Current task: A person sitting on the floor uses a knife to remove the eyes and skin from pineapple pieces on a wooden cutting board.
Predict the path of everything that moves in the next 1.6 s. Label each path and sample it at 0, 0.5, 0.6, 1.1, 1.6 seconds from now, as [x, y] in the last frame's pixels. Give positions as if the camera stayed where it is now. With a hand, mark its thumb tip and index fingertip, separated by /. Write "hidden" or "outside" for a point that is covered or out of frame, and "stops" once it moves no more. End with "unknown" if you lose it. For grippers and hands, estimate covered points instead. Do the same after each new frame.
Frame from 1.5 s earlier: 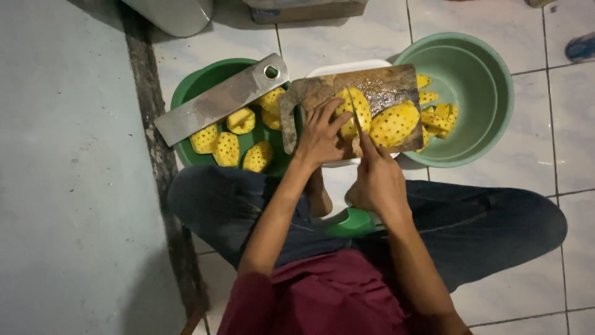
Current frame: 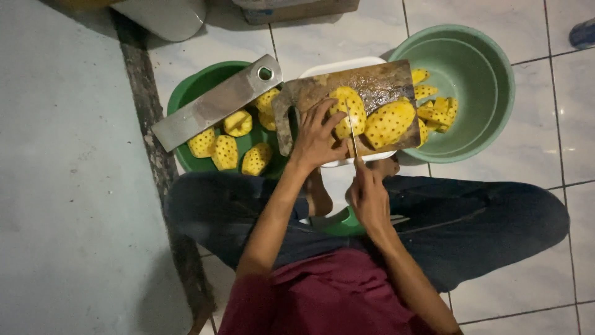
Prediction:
kitchen knife with dark red handle: [355, 153] [356, 159] [357, 165] [355, 154] [355, 143]
right hand: [356, 182]/[357, 158] [356, 198]/[361, 169] [359, 205]/[365, 180] [357, 190]/[363, 166] [355, 183]/[362, 154]

